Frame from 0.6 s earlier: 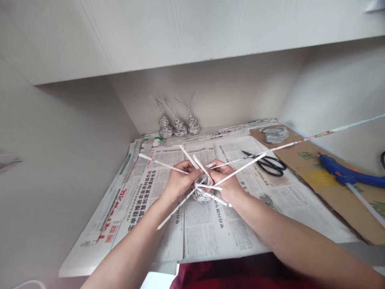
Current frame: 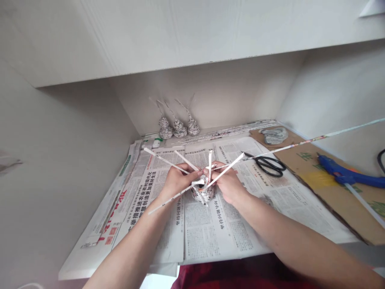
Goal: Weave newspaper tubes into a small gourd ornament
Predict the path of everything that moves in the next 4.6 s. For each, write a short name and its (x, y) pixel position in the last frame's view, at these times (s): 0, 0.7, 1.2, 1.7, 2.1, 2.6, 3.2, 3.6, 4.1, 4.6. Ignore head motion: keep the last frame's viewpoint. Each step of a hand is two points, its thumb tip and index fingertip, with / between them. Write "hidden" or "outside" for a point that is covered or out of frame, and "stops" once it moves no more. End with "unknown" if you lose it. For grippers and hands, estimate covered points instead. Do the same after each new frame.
unfinished woven newspaper gourd with spokes: (203, 191) (202, 189) (205, 190) (205, 191) (204, 191) (204, 191) (204, 192) (204, 192) (208, 195) (204, 183)
right hand: (203, 171)/(209, 173) (204, 178)/(205, 166) (209, 162)/(213, 165) (211, 164)/(213, 164) (211, 158)/(210, 164) (207, 172)/(207, 164) (206, 173)/(205, 165) (206, 172)/(205, 170) (204, 171)/(204, 171) (208, 174)/(206, 176)

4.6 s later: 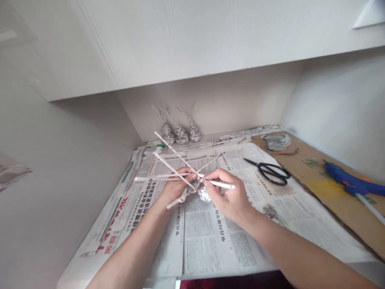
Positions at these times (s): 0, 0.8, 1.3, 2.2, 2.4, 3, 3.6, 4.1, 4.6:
unfinished woven newspaper gourd with spokes: (204, 192) (206, 202) (205, 205) (205, 203) (205, 203) (205, 202) (201, 195) (197, 193) (196, 192)
left hand: (199, 175)/(197, 176) (203, 180)/(201, 183) (201, 181)/(198, 186) (204, 181)/(203, 185) (205, 180)/(204, 183) (205, 179)/(205, 181) (196, 174)/(199, 180) (194, 175)/(195, 180) (192, 173)/(194, 178)
right hand: (208, 183)/(206, 184) (209, 183)/(202, 181) (209, 186)/(202, 183) (209, 182)/(205, 182) (210, 182)/(205, 181) (208, 183)/(203, 180) (214, 177)/(212, 162) (211, 179)/(210, 165) (219, 188)/(214, 178)

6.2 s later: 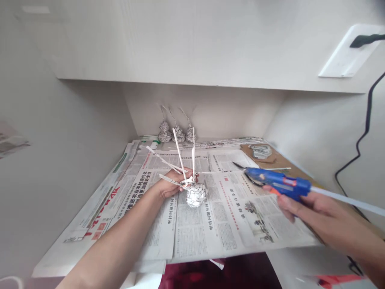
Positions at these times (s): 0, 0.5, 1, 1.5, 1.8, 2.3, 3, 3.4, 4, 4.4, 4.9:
unfinished woven newspaper gourd with spokes: (196, 193) (201, 202) (201, 203) (201, 203) (201, 202) (200, 204) (200, 201) (200, 203) stops
blue hot glue gun: (282, 183) (239, 192) (236, 193) (234, 193) (235, 194) (232, 203) (258, 191) (250, 194) (245, 192) (246, 190) (242, 191)
left hand: (195, 174)/(195, 177) (202, 178)/(203, 184) (203, 180)/(203, 185) (202, 182)/(202, 186) (202, 182)/(202, 186) (202, 182)/(202, 186) (202, 180)/(202, 184) (201, 181)/(202, 185) (202, 182)/(201, 186) stops
right hand: (276, 197)/(286, 210) (244, 205)/(240, 209) (241, 204)/(239, 209) (241, 203)/(235, 205) (241, 203)/(241, 211) (241, 209)/(242, 211) (262, 204)/(256, 207) (255, 209)/(252, 220) (250, 207)/(244, 213) (250, 203)/(246, 213) (246, 205)/(245, 213)

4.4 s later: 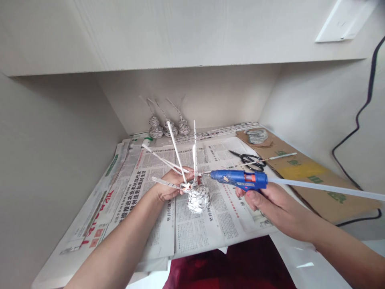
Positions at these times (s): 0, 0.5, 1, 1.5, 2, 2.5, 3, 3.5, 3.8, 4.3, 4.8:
unfinished woven newspaper gourd with spokes: (199, 198) (199, 199) (199, 197) (194, 186) (192, 184) (189, 188) stops
blue hot glue gun: (241, 180) (238, 182) (236, 180) (307, 161) (325, 168) (286, 151) stops
left hand: (197, 174)/(198, 179) (198, 176)/(199, 181) (198, 175)/(200, 178) (191, 167)/(190, 171) (188, 165)/(188, 169) stops
right hand: (248, 192)/(245, 202) (244, 194)/(244, 201) (243, 185)/(240, 203) (296, 174)/(292, 176) (329, 171)/(317, 160) (204, 137)/(203, 139) (184, 137)/(185, 138) (184, 137)/(185, 138) (182, 138)/(182, 140) (182, 138)/(182, 139) (175, 124)/(174, 124)

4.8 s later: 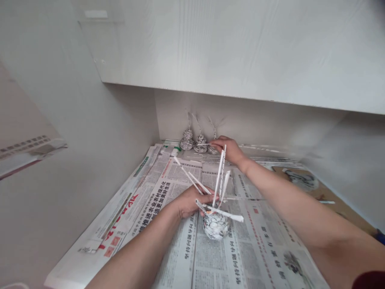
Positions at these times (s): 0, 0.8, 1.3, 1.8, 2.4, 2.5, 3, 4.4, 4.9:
unfinished woven newspaper gourd with spokes: (216, 224) (212, 215) (205, 207) (205, 208) (205, 208) (206, 208) (207, 209) (212, 214) (215, 216)
long rolled newspaper tube: (256, 148) (307, 139) (339, 180) (330, 179) (332, 179) (331, 179) (332, 178) (282, 200) (293, 203)
left hand: (220, 198)/(220, 202) (215, 191)/(213, 194) (207, 184)/(205, 189) (208, 185)/(207, 189) (208, 185)/(206, 189) (208, 185)/(206, 189) (211, 187)/(207, 192) (219, 193)/(216, 191) (223, 197)/(220, 195)
right hand: (212, 145)/(209, 144) (232, 152)/(227, 152) (243, 187)/(235, 189) (238, 187)/(233, 189) (236, 189)/(231, 188) (236, 189)/(231, 188) (235, 189)/(230, 191) (223, 194)/(222, 193) (227, 199)/(224, 199)

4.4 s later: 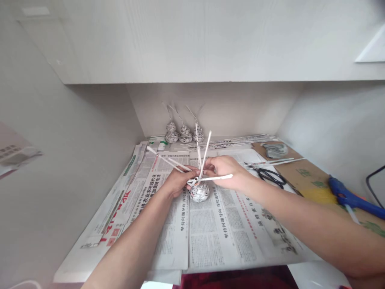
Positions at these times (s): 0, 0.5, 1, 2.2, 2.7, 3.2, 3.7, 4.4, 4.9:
unfinished woven newspaper gourd with spokes: (199, 190) (202, 191) (204, 193) (203, 191) (203, 191) (206, 192) (209, 192) (210, 194) (213, 196)
long rolled newspaper tube: (253, 165) (261, 165) (261, 170) (253, 175) (266, 175) (291, 203) (297, 143) (280, 163) (282, 160)
left hand: (202, 172)/(201, 171) (206, 174)/(205, 173) (208, 176)/(207, 175) (207, 173)/(206, 172) (209, 174)/(206, 171) (208, 175)/(206, 175) (207, 173)/(205, 173) (210, 175)/(209, 177) (211, 178)/(211, 177)
right hand: (207, 172)/(206, 171) (210, 175)/(209, 176) (213, 179)/(213, 177) (212, 181)/(208, 179) (211, 174)/(211, 174) (213, 175)/(212, 172) (237, 154)/(232, 156) (211, 179)/(211, 181) (212, 178)/(211, 177)

